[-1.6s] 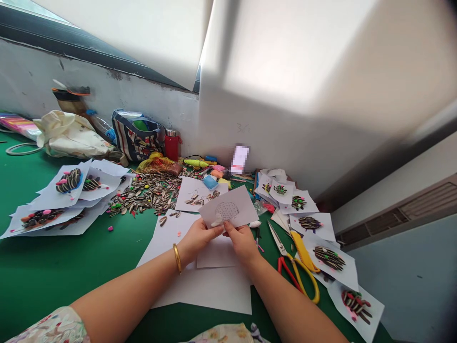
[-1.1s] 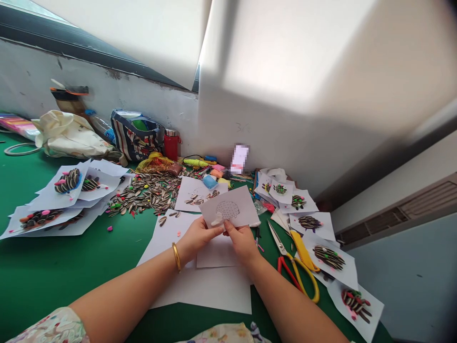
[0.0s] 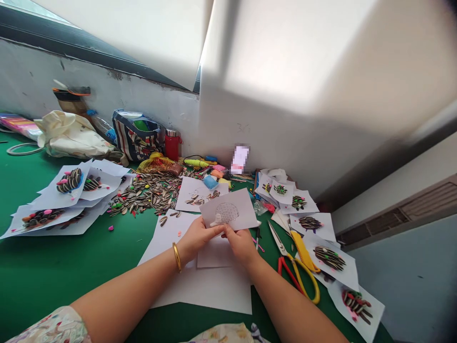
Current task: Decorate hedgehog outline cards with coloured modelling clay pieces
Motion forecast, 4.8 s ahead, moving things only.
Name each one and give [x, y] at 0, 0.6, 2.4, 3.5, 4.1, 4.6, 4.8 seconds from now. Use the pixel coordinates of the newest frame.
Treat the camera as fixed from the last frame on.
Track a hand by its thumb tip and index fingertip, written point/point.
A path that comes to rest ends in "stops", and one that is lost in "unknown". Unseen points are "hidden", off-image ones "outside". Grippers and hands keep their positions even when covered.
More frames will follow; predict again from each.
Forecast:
left hand: [226, 225]/[227, 218] [222, 221]/[224, 216] [223, 222]/[223, 217] [221, 220]/[224, 217] [225, 225]/[223, 224] [221, 225]/[216, 215] [221, 224]/[219, 217]
right hand: [223, 223]/[219, 224] [222, 224]/[218, 228] [220, 225]/[215, 233] [223, 224]/[220, 221] [226, 221]/[222, 218] [228, 219]/[223, 218] [227, 220]/[222, 224]

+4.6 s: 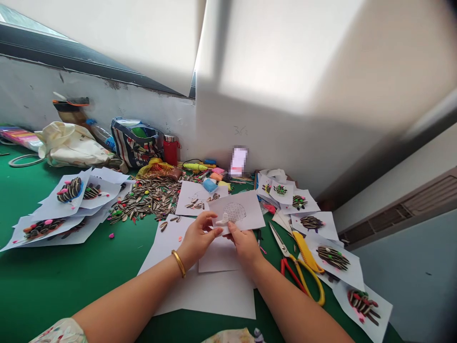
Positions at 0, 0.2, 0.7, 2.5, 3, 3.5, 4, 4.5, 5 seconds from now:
small white clay scrap: hidden hidden hidden hidden [215, 217] [219, 256] stops
left hand: [221, 228]/[216, 218] [221, 228]/[219, 221] [220, 227]/[217, 220] [219, 225]/[219, 222] [213, 217]/[209, 213] [227, 236]/[218, 241] [226, 229]/[224, 227] [223, 227]/[223, 226] [222, 225]/[222, 225]
right hand: [228, 222]/[224, 222] [227, 223]/[222, 227] [227, 224]/[220, 231] [228, 223]/[223, 223] [233, 218]/[231, 216] [232, 219]/[229, 219] [223, 228]/[219, 238] [222, 228]/[218, 234] [222, 228]/[218, 233]

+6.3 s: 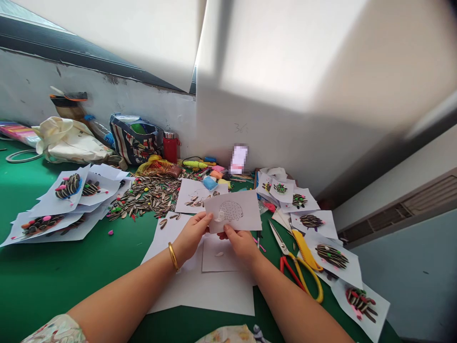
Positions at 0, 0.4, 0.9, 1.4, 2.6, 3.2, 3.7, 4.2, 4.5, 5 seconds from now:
hedgehog outline card: [233, 211] [235, 210] [232, 213] [230, 213] [227, 217] stops
left hand: [215, 214]/[221, 216] [219, 220]/[213, 206] [217, 219]/[216, 215] [216, 219]/[215, 213] [215, 219]/[215, 209] [216, 219]/[217, 211] [215, 219]/[216, 212] [214, 216]/[209, 206] [212, 213]/[203, 199] [209, 210]/[207, 202]
right hand: [223, 224]/[219, 232] [225, 223]/[219, 231] [221, 229]/[216, 230] [266, 204]/[235, 203] [239, 214]/[229, 209] stops

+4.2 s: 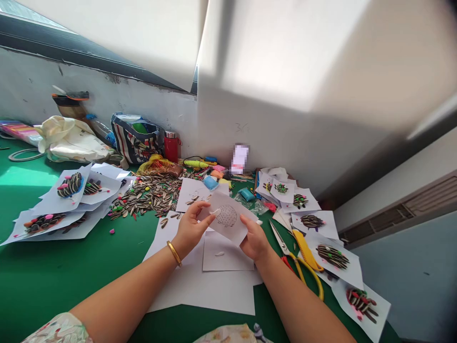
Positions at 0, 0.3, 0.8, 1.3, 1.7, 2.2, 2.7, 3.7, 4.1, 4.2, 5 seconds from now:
hedgehog outline card: [228, 217] [226, 218] [226, 217] [230, 216] [231, 214] [228, 212] [229, 210] [230, 210] [230, 209] [230, 209] [227, 206]
left hand: [215, 215]/[210, 206] [213, 213]/[204, 198] [210, 209]/[208, 201] [213, 210]/[215, 211] [214, 214]/[214, 204] [213, 211]/[210, 206] [214, 215]/[213, 210] [214, 216]/[213, 210] [214, 215]/[213, 209] [214, 215]/[214, 209] [214, 213]/[211, 209]

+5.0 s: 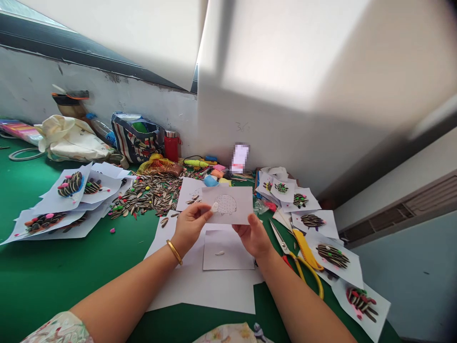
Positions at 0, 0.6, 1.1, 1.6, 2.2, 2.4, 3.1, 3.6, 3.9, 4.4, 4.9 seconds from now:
hedgehog outline card: [227, 205] [233, 210] [230, 211] [231, 211] [230, 212] [228, 214] [227, 215] [225, 216] [225, 216] [229, 213] [229, 214]
flattened white clay piece: [215, 207] [221, 214] [220, 215] stops
left hand: [214, 212]/[211, 208] [219, 220]/[214, 214] [216, 217]/[205, 194] [218, 217]/[203, 193] [221, 221]/[215, 202] [220, 221]/[213, 202] [219, 218]/[212, 202] [217, 217]/[211, 199] [217, 216]/[212, 201] [224, 222]/[216, 206] [224, 223]/[226, 220]
right hand: [247, 214]/[236, 208] [230, 219]/[227, 220] [229, 220]/[225, 222] [229, 220]/[226, 221] [228, 222]/[223, 229] [226, 223]/[222, 228] [225, 223]/[222, 229] [224, 224]/[220, 225] [225, 224]/[221, 229] stops

